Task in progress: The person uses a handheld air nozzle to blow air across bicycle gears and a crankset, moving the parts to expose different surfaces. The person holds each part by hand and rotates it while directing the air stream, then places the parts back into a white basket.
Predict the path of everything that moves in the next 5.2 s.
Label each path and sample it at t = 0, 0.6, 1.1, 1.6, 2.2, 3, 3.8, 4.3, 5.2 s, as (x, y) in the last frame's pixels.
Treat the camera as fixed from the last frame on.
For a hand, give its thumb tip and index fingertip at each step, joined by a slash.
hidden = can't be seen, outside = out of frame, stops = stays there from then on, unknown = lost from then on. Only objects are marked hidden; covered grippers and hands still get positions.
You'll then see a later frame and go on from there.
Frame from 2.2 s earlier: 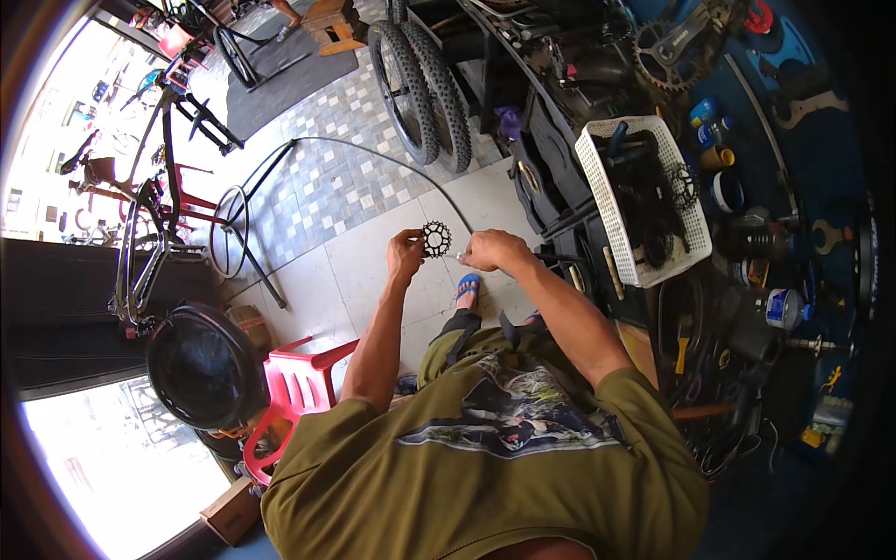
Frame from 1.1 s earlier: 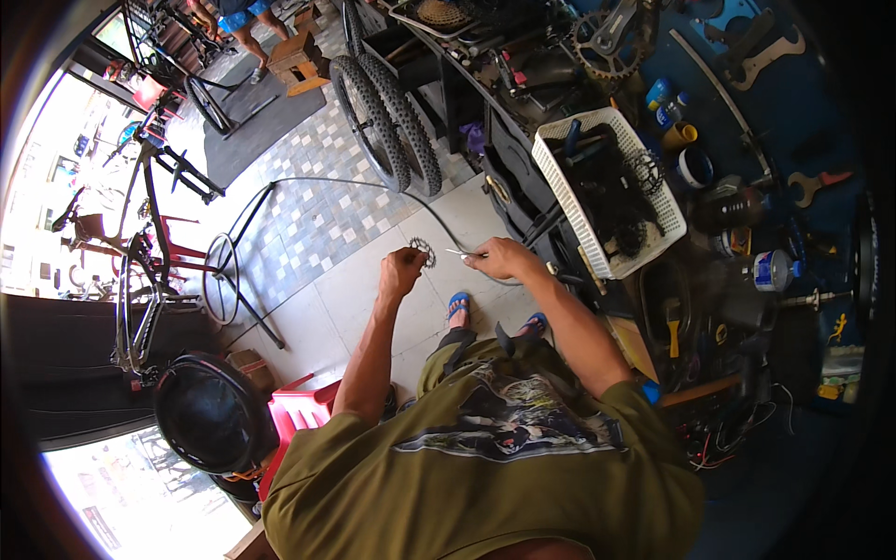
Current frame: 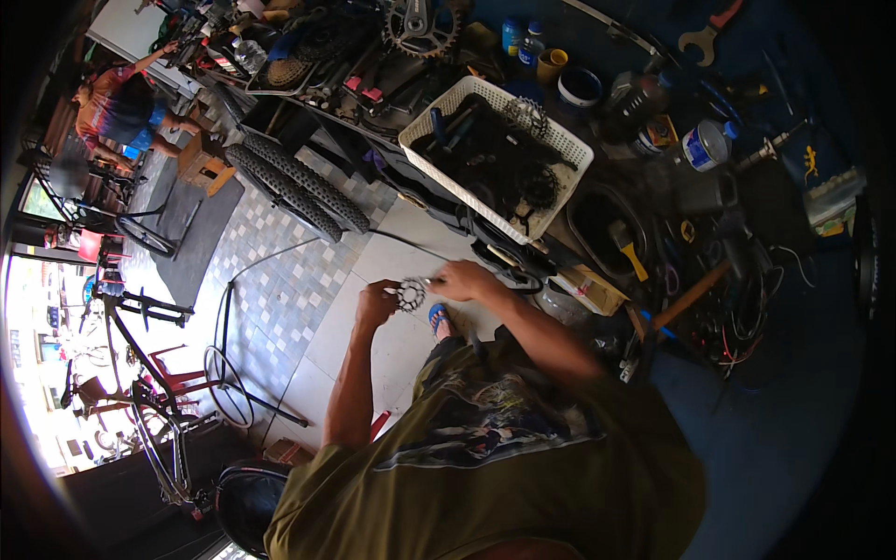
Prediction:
metal air nozzle with hose: (435, 281) (529, 300) (523, 318) (461, 293) (388, 312) (371, 300) (384, 293) (385, 303) (393, 271)
small black sprocket: (409, 294) (534, 172) hidden hidden hidden hidden hidden hidden hidden
medium black sprocket: (526, 118) (526, 118) (522, 116) (361, 258) (359, 316) (360, 303) (373, 293) (348, 289) (375, 272)
left hand: (392, 295)/(394, 286) (520, 169)/(523, 141) (513, 107)/(514, 101) (338, 259)/(338, 256) (345, 325)/(341, 321) (344, 313)/(340, 306) (355, 293)/(359, 286) (343, 297)/(343, 289) (361, 282)/(358, 272)
right hand: (428, 294)/(436, 288) (525, 307)/(528, 305) (518, 325)/(521, 322) (458, 303)/(466, 298) (386, 318)/(401, 311) (373, 303)/(385, 292) (384, 296)/(397, 290) (388, 302)/(398, 296) (394, 272)/(407, 268)

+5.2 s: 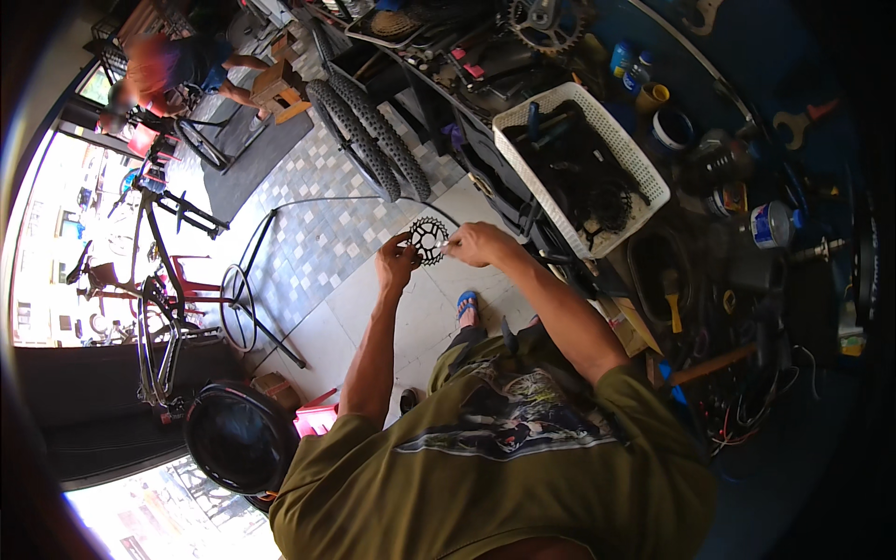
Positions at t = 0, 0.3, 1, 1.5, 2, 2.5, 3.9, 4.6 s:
metal air nozzle with hose: (447, 245) (480, 261) (532, 301) (506, 268) (497, 269) (506, 280) (405, 337) (420, 334)
medium black sprocket: (427, 241) (436, 239) (581, 147) hidden hidden hidden hidden hidden
large black bicycle cassette: hidden hidden (432, 1) (432, 1) (450, 7) (381, 36) (370, 348) (379, 330)
left hand: (410, 246)/(410, 236) (422, 240)/(420, 229) (584, 145)/(579, 131) (453, 29)/(445, 14) (455, 37)/(453, 4) (345, 28)/(372, 27) (348, 338)/(362, 335) (353, 323)/(368, 319)
right hand: (448, 247)/(460, 247) (477, 268)/(485, 268) (527, 306)/(531, 306) (502, 269)/(508, 273) (489, 270)/(497, 276) (501, 283)/(507, 285) (404, 345)/(418, 339) (416, 346)/(426, 338)

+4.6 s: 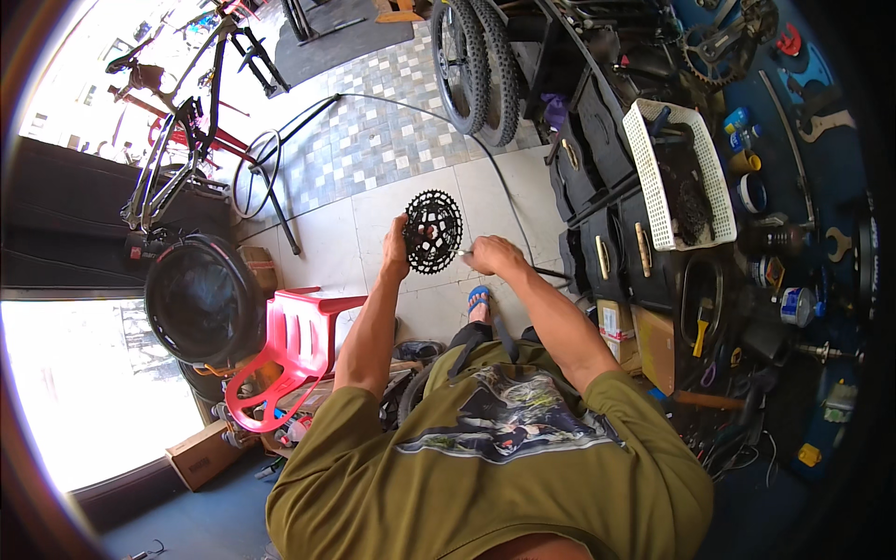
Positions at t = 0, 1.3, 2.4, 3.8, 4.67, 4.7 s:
metal air nozzle with hose: (468, 255) (444, 262) (432, 252) (422, 245) (442, 228) (444, 228)
right hand: (460, 264)/(469, 262) (443, 267)/(456, 266) (433, 256)/(444, 253) (420, 256)/(434, 252) (438, 230)/(454, 232) (438, 232)/(453, 235)

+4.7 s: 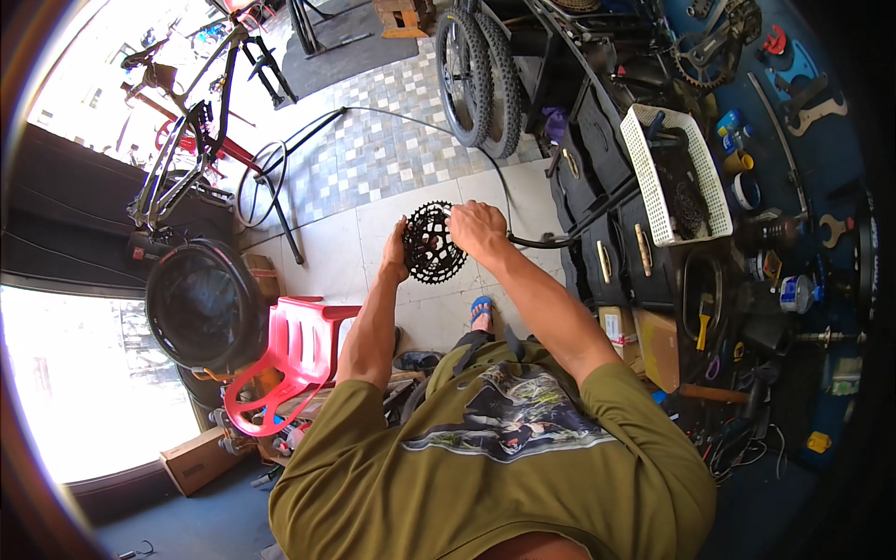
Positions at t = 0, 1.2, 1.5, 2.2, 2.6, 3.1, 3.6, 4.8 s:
metal air nozzle with hose: (451, 223) (473, 217) (477, 233) (464, 221) (469, 226) (460, 251) (446, 234) (447, 229)
right hand: (445, 226)/(459, 230) (472, 220)/(483, 221) (472, 234)/(482, 236) (462, 228)/(477, 230) (466, 232)/(481, 234) (460, 247)/(473, 250) (445, 243)/(459, 241) (449, 233)/(464, 232)

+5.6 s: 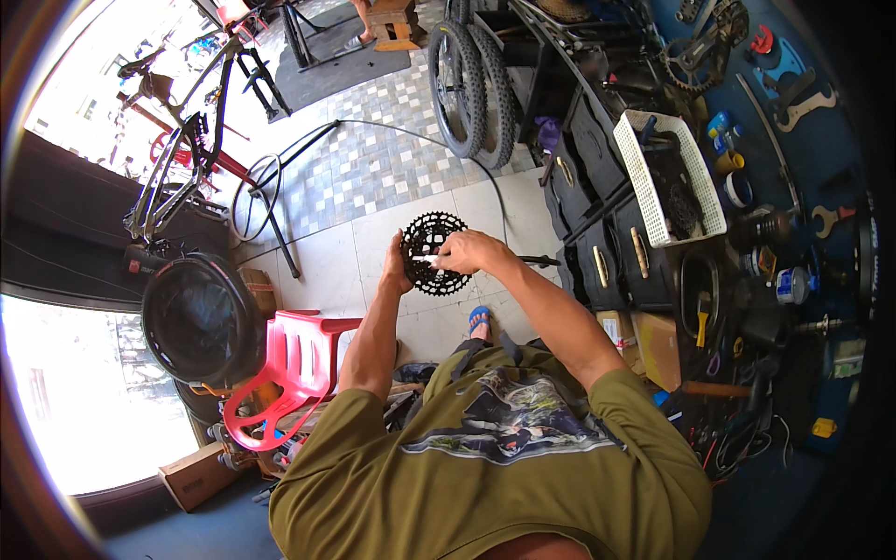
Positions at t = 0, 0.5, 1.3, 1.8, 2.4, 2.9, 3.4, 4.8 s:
metal air nozzle with hose: (431, 259) (457, 231) (436, 244) (500, 218) (476, 215) (422, 254) (406, 242) (421, 237)
large black bicycle cassette: (437, 253) (438, 255) (439, 238) (471, 235) (414, 240) (394, 248) (402, 247) (407, 240)
left hand: (398, 229)/(424, 236) (396, 231)/(425, 237) (403, 216)/(428, 221) (481, 242)/(466, 224) (355, 244)/(392, 224) (373, 230)/(395, 239) (376, 229)/(399, 234) (377, 223)/(394, 228)
right hand: (440, 254)/(452, 251) (452, 238)/(466, 238) (441, 249)/(450, 249) (480, 215)/(490, 204) (459, 223)/(458, 201) (424, 271)/(435, 265) (416, 245)/(427, 241) (426, 246)/(441, 243)

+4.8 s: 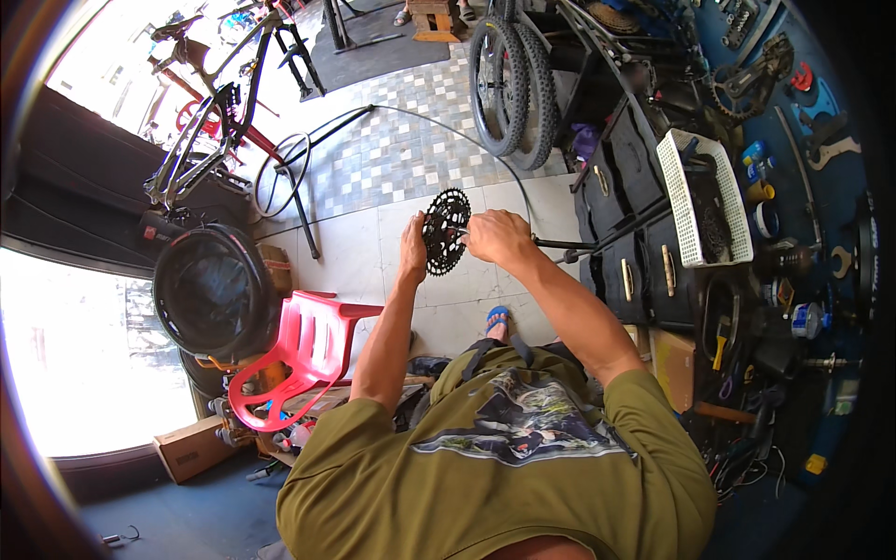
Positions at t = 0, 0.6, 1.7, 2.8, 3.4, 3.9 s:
metal air nozzle with hose: (463, 231) (472, 233) (459, 212) (495, 214) (493, 237) (489, 224)
left hand: (418, 212)/(433, 219) (416, 212)/(432, 218) (407, 211)/(430, 213) (391, 222)/(419, 218) (388, 220)/(416, 215) (399, 215)/(427, 213)
right hand: (468, 240)/(483, 239) (475, 236)/(489, 237) (472, 213)/(484, 214) (499, 222)/(506, 225) (501, 238)/(512, 242) (494, 236)/(507, 237)

